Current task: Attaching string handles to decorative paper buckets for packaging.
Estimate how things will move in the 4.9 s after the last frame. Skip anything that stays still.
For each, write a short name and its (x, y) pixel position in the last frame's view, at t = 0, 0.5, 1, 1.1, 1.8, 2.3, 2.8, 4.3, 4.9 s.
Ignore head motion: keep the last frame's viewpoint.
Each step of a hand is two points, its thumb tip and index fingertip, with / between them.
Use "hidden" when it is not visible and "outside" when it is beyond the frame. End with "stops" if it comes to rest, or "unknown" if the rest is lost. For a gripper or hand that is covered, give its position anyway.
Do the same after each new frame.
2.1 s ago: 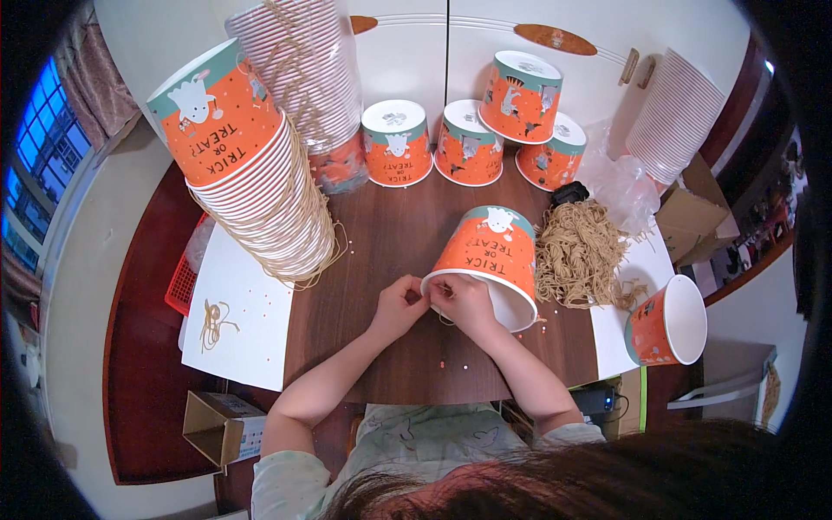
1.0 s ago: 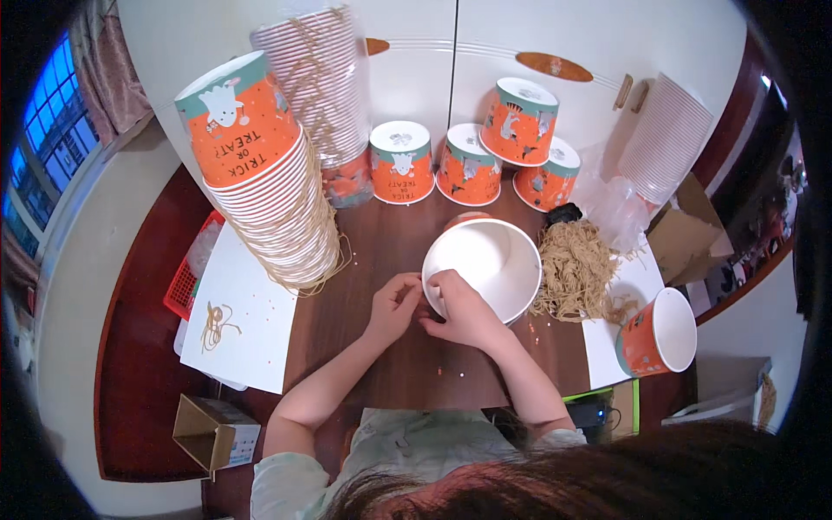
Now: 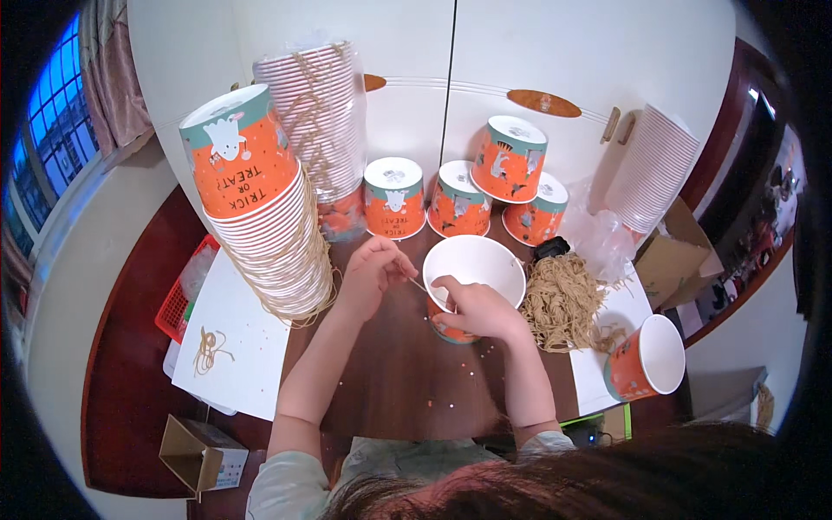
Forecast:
orange trick-or-treat paper bucket: (472, 285) (461, 287) (461, 289) (461, 289) (461, 289) (461, 289) (459, 288) (450, 295) (450, 295)
piece of tan twine: (417, 283) (413, 280) (427, 282) (438, 288) (445, 286) (442, 292) (402, 257) (431, 297) (415, 303)
left hand: (391, 252)/(396, 255) (402, 264)/(407, 266) (430, 297)/(439, 284) (433, 297)/(440, 294) (439, 309)/(443, 288) (428, 294)/(434, 294) (392, 256)/(397, 264) (420, 294)/(422, 295) (418, 299)/(416, 296)
right hand: (439, 319)/(439, 286) (420, 302)/(423, 282) (432, 284)/(430, 279) (440, 278)/(437, 273) (451, 284)/(446, 279) (450, 279)/(445, 273) (435, 308)/(431, 291) (443, 307)/(447, 305) (422, 305)/(432, 285)

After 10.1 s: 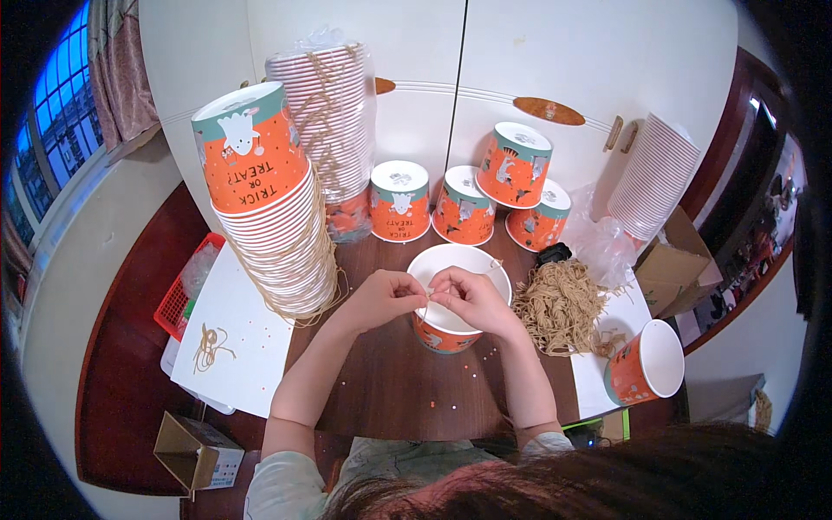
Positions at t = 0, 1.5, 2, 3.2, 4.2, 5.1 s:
left hand: (423, 302)/(423, 302) (422, 293)/(424, 291) (424, 293)/(426, 289) (421, 285)/(425, 288) (421, 282)/(423, 288) (420, 291)/(421, 287)

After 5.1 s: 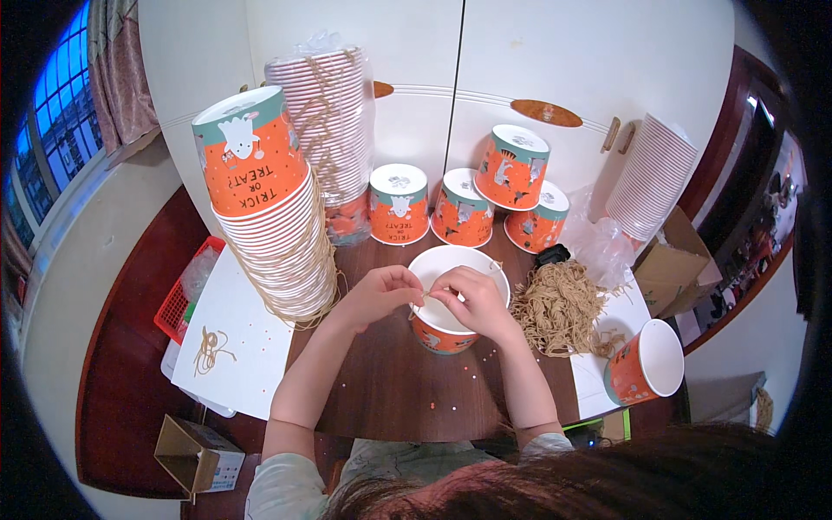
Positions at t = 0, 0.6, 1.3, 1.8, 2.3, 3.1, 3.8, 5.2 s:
piece of tan twine: (424, 296) (426, 295) (426, 297) (428, 296) (427, 297) (431, 297) (433, 297) (425, 347)
left hand: (419, 293)/(420, 289) (421, 295)/(423, 291) (423, 295)/(425, 292) (423, 294)/(425, 292) (423, 294)/(424, 294) (423, 293)/(420, 290) (432, 300)/(424, 294) (418, 360)/(427, 352)
right hand: (436, 294)/(438, 290) (441, 289)/(436, 286) (435, 295)/(436, 290) (434, 300)/(433, 286) (435, 297)/(436, 292) (442, 289)/(442, 287) (439, 292)/(443, 278) (413, 387)/(421, 388)

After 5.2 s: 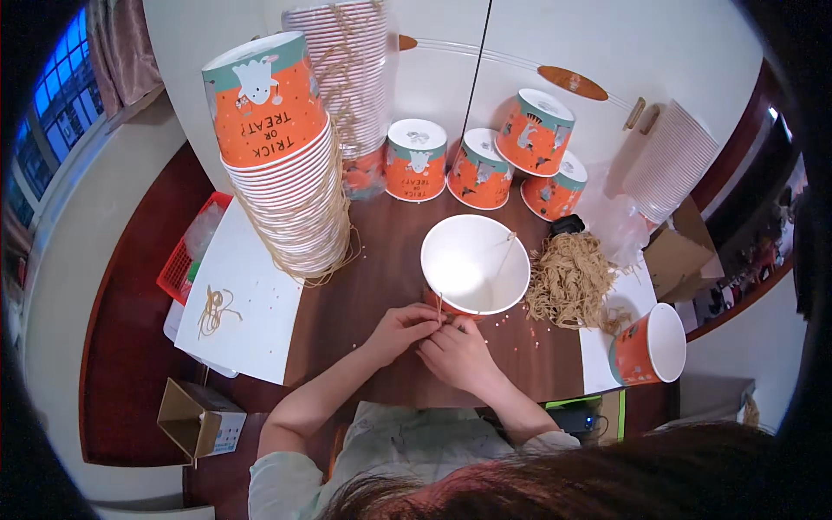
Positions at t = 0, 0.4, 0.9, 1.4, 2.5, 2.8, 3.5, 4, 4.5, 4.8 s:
orange trick-or-treat paper bucket: (473, 269) (474, 272) (491, 293) (492, 301) (263, 89) (262, 93) stops
orange trick-or-treat paper bucket: (534, 133) (534, 133) (534, 133) (534, 133) (534, 133) (534, 133) (534, 133) (541, 129) (466, 172) (468, 242)
piece of tan twine: (439, 309) (435, 319) (436, 337) (431, 331) (327, 181) (328, 188) hidden hidden hidden hidden
left hand: (432, 322)/(441, 314) (432, 311)/(437, 314) (432, 296)/(435, 301) (448, 273)/(438, 282) (228, 142)/(200, 114) (277, 135)/(205, 101) (487, 189)/(484, 173) (510, 155)/(510, 155) (438, 229)/(436, 220) (435, 286)/(436, 279)
right hand: (425, 351)/(433, 352) (417, 366)/(420, 353) (416, 390)/(424, 386) (417, 397)/(419, 391) (303, 250)/(299, 240) (299, 265)/(297, 254) (423, 320)/(422, 305) (418, 314)/(414, 298) (456, 278)/(455, 275) (509, 256)/(506, 248)

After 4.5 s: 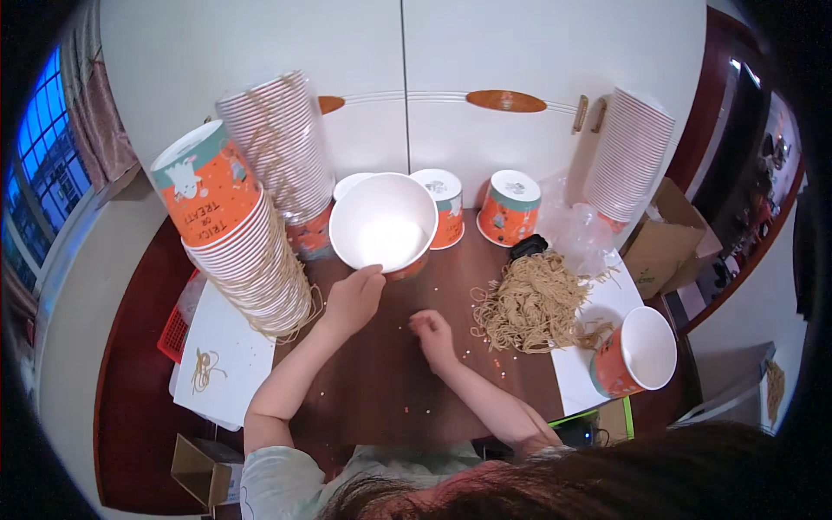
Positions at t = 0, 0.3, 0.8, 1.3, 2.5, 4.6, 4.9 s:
orange trick-or-treat paper bucket: (385, 226) (391, 293) (402, 320) (406, 355) (409, 358) (419, 346) (419, 346)
left hand: (378, 280)/(377, 271) (381, 333)/(382, 327) (382, 275)/(377, 259) (415, 310)/(412, 300) (409, 324)/(435, 325) (422, 296)/(417, 275) (425, 282)/(425, 279)
right hand: (415, 321)/(413, 317) (462, 292)/(460, 284) (456, 294)/(439, 287) (452, 305)/(433, 302) (452, 310)/(443, 317) (440, 268)/(444, 257) (440, 265)/(440, 257)

